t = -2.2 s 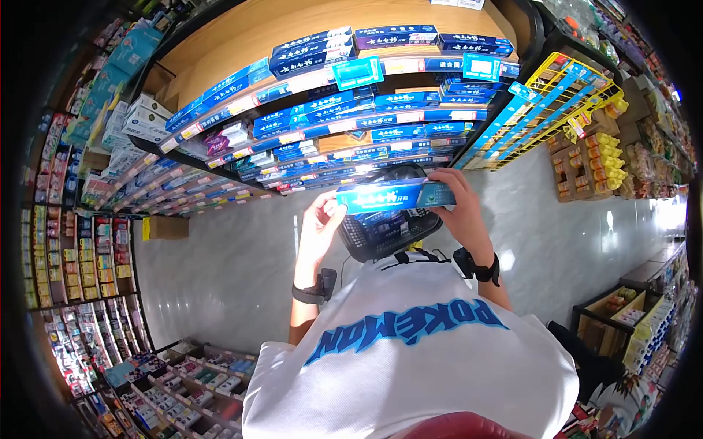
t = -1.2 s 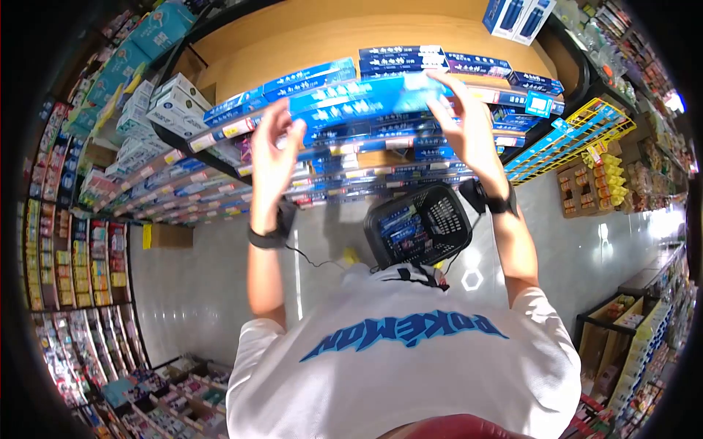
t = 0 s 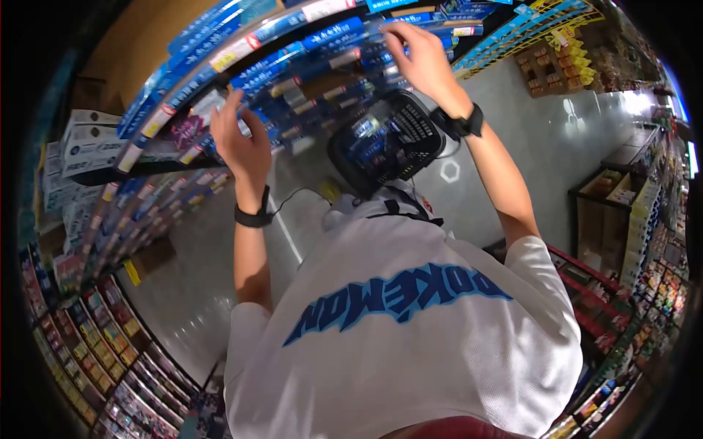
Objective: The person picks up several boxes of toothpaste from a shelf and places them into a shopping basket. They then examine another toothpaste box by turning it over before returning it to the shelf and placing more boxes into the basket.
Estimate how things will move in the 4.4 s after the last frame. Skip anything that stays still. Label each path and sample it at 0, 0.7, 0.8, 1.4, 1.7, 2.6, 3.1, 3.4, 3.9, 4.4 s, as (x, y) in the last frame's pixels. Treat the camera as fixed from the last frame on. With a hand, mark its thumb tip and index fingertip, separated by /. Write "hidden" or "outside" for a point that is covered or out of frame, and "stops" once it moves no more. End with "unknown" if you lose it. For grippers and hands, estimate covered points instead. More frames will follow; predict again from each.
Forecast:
blue toothpaste box with silver end: hidden (373, 139) (372, 140) (369, 133) (392, 123) (403, 131) (363, 107) (362, 101) (369, 115) (373, 118)
left hand: (247, 109)/(244, 92) (363, 155)/(363, 156) (364, 148)/(362, 148) (356, 151)/(358, 148) (371, 152)/(370, 147) (366, 173)/(340, 152) (326, 140)/(311, 125) (317, 125)/(310, 112) (325, 137)/(324, 123) (329, 142)/(328, 128)
right hand: (389, 37)/(384, 28) (392, 138)/(390, 139) (379, 131)/(379, 128) (384, 127)/(386, 121) (417, 121)/(419, 111) (448, 124)/(447, 112) (406, 102)/(403, 75) (407, 104)/(398, 79) (408, 115)/(402, 92) (410, 117)/(405, 95)

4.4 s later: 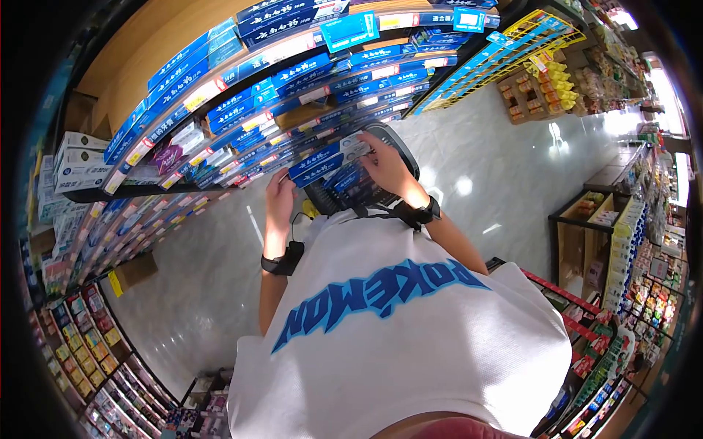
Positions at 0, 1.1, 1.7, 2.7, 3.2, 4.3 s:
blue toothpaste box with silver end: (327, 160) (330, 164) (324, 170) (361, 170) (376, 172) (313, 178)
left hand: (288, 182)/(289, 168) (288, 184)/(289, 166) (281, 193)/(284, 178) (317, 185)/(323, 178) (337, 180)/(340, 175) (283, 195)/(277, 187)
right hand: (364, 158)/(359, 136) (371, 160)/(366, 137) (366, 158)/(361, 137) (396, 157)/(398, 139) (406, 161)/(408, 148) (349, 168)/(344, 148)

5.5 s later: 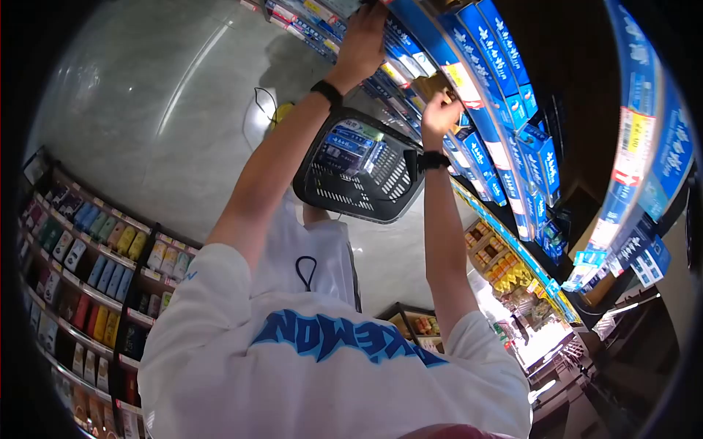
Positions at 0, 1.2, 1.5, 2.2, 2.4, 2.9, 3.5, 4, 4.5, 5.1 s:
white and green toothpaste box: hidden (359, 160) (373, 226) (370, 374) (380, 389) (395, 395) (394, 398) (389, 395) (390, 400) (380, 392)
left hand: (384, 34)/(393, 11) (317, 162)/(314, 140) (282, 234)/(279, 212) (329, 359)/(340, 343) (348, 384)/(363, 367) (367, 391)/(380, 375) (368, 391)/(376, 374) (365, 397)/(371, 376) (353, 400)/(362, 381) (337, 397)/(341, 374)
right hand: (441, 91)/(450, 87) (361, 168)/(365, 168) (378, 233)/(388, 234) (389, 381)/(393, 369) (396, 391)/(399, 377) (411, 391)/(413, 376) (392, 398)/(413, 395) (388, 391)/(407, 389) (393, 392)/(417, 392) (388, 389)/(410, 386)

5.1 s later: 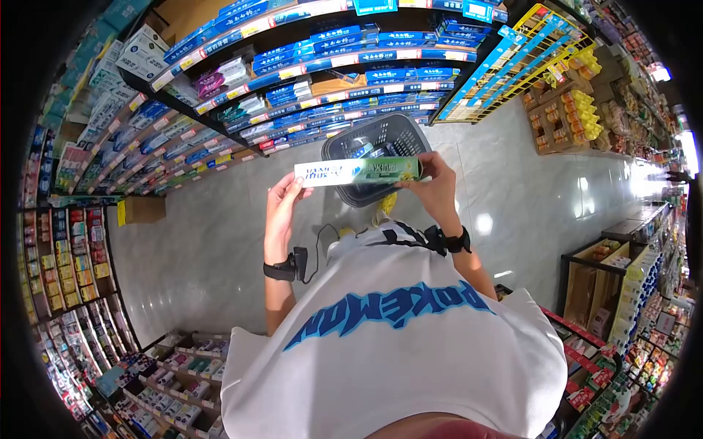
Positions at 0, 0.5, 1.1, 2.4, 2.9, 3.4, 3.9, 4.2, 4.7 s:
white and green toothpaste box: (357, 171) (348, 181) (342, 185) (386, 177) (376, 173) (342, 191) (269, 206) (259, 175) (224, 70)
left hand: (299, 179)/(305, 171) (294, 185)/(305, 183) (293, 196)/(303, 196) (335, 191)/(342, 191) (328, 191)/(340, 196) (295, 211)/(306, 213) (231, 236)/(238, 224) (242, 219)/(253, 218) (212, 125)/(223, 121)
right hand: (399, 183)/(414, 162) (384, 191)/(405, 175) (379, 192)/(394, 169) (427, 183)/(437, 162) (419, 172)/(424, 148) (385, 186)/(386, 162) (310, 195)/(312, 155) (282, 147)/(268, 164) (219, 57)/(215, 68)

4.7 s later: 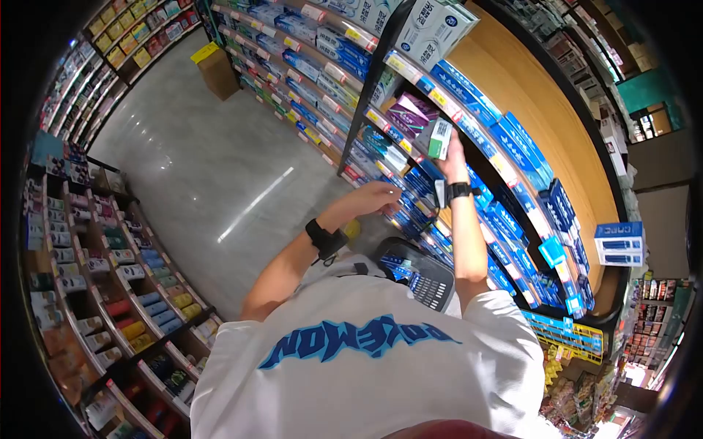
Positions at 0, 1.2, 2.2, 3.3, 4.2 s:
dark navy toothpaste box: hidden hidden hidden (412, 294) (383, 288)
left hand: (398, 195)/(403, 198) (377, 136)/(384, 142) (394, 122)/(409, 102) (367, 268)/(372, 263) (383, 273)/(385, 263)
right hand: (452, 126)/(437, 126) (408, 86)/(414, 87) (417, 113)/(426, 119) (406, 315)/(405, 314) (396, 295)/(396, 289)

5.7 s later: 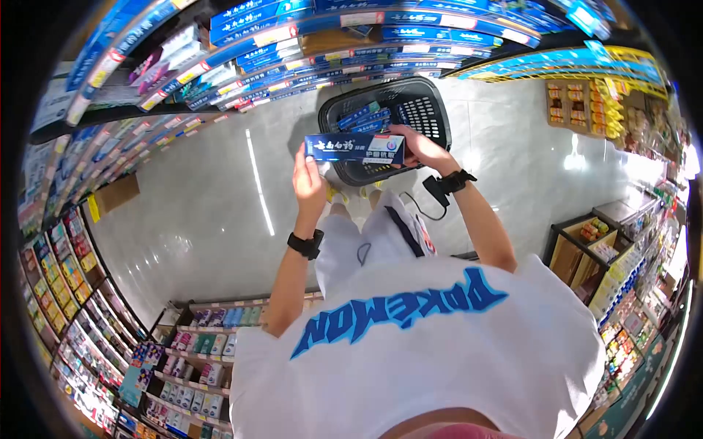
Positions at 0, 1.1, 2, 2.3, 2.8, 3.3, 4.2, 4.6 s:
dark navy toothpaste box: (355, 148) (400, 146) (308, 89) (273, 56) hidden hidden hidden hidden
left hand: (308, 157)/(306, 141) (340, 160)/(335, 142) (272, 112)/(257, 95) (254, 73)/(238, 61) (259, 53)/(248, 46) (255, 52)/(242, 50) (338, 133)/(335, 118) (342, 131)/(338, 121)
right hand: (394, 128)/(385, 149) (457, 137)/(445, 145) (343, 92)/(347, 80) (310, 57)/(316, 41) (292, 29)/(300, 31) (279, 37)/(289, 35) (387, 157)/(390, 154) (375, 115)/(371, 108)

